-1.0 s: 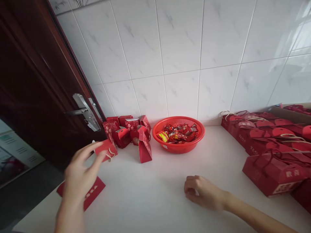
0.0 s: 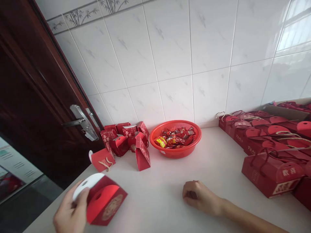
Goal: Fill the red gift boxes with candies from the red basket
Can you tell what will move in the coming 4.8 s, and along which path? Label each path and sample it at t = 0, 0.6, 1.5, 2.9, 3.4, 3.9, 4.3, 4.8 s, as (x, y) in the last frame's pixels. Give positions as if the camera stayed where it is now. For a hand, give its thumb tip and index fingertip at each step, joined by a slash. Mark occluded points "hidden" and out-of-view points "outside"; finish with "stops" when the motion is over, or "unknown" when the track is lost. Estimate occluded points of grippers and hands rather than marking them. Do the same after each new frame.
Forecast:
red gift box with round gold emblem: (102, 199) (181, 172) (180, 176) (177, 174) stops
red candy packet with yellow label: (161, 141) (161, 141) (161, 141) (161, 141) (161, 141) (163, 141) (163, 141) (174, 135)
left hand: (85, 187)/(82, 182) (175, 156)/(182, 157) (172, 170)/(180, 158) (167, 166)/(170, 153) unknown
right hand: (189, 201)/(185, 203) (196, 170)/(190, 157) (193, 178)/(188, 182) (194, 170)/(193, 149) (197, 164)/(195, 153) (195, 166)/(194, 155) (195, 167)/(193, 157) (198, 161)/(195, 154)

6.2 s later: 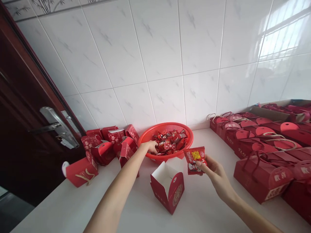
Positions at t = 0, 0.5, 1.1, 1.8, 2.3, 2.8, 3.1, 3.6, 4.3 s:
red candy packet with yellow label: (195, 160) (193, 161) (193, 160) (195, 160) (194, 161) (193, 161) (193, 160) (193, 161) (169, 129)
left hand: (156, 155)/(158, 151) (160, 138)/(158, 138) (157, 143)/(162, 141) (160, 147)/(159, 143) (164, 150)/(161, 152) (161, 153)/(160, 152) (159, 153)/(160, 150) (161, 144)/(164, 143) (160, 133)/(160, 131)
right hand: (196, 159)/(193, 161) (194, 162)/(192, 164) (195, 160)/(193, 163) (196, 160)/(195, 163) (195, 161)/(193, 162) (194, 161)/(193, 163) (194, 161)/(193, 164) (195, 162)/(193, 164) (171, 131)/(175, 133)

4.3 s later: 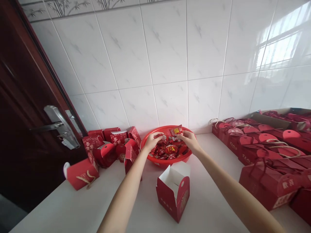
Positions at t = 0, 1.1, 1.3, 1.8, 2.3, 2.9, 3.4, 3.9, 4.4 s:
left hand: (165, 136)/(164, 135) (164, 140)/(167, 142) (161, 150)/(165, 149) (163, 147)/(162, 147) (160, 144)/(161, 144) (161, 138)/(164, 138) (165, 139)/(166, 139) stops
right hand: (177, 134)/(180, 137) (171, 141)/(174, 137) stops

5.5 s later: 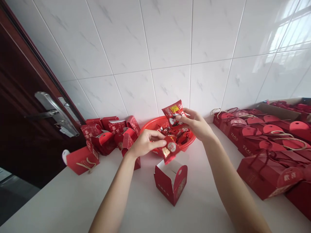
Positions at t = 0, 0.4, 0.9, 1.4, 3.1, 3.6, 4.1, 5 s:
red gift box with round gold emblem: (171, 181) (171, 181) (170, 183) (170, 183) (168, 186) (169, 188) (169, 189) (173, 188)
red candy packet with yellow label: (174, 113) (170, 117) (161, 155) (168, 172) hidden hidden hidden hidden
red and gold candy packet: (170, 150) (165, 178) (165, 178) hidden hidden hidden hidden hidden
left hand: (167, 142)/(166, 143) (168, 159)/(169, 160) (153, 177)/(160, 166) (153, 178)/(161, 166) (157, 182)/(153, 175) (167, 181)/(168, 164) (173, 176)/(167, 176) (165, 186)/(167, 174)
right hand: (175, 116)/(173, 114) (173, 123)/(171, 117) (170, 156)/(161, 151) (166, 164)/(160, 162) unknown

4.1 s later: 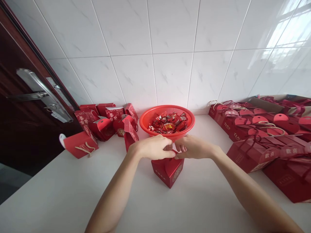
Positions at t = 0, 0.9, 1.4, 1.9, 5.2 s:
red gift box with round gold emblem: (168, 168) (172, 168) (173, 168) (175, 167) (258, 108)
left hand: (174, 155)/(168, 156) (166, 164)/(167, 155) (166, 167)/(166, 155) (170, 165)/(168, 152) unknown
right hand: (176, 157)/(181, 155) (173, 157)/(167, 159) (173, 161)/(168, 166) (174, 155)/(173, 161) (251, 109)/(254, 106)

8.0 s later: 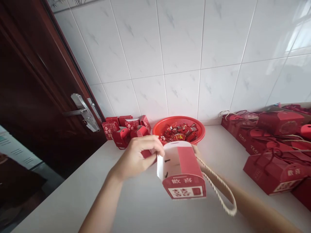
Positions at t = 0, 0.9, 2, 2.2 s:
left hand: (160, 151)/(161, 160) (173, 154)/(175, 159) (174, 138)/(177, 138) (173, 140)/(175, 139)
right hand: (177, 148)/(177, 153) (196, 148)/(186, 145) (188, 128)/(186, 129) (186, 127)/(184, 127)

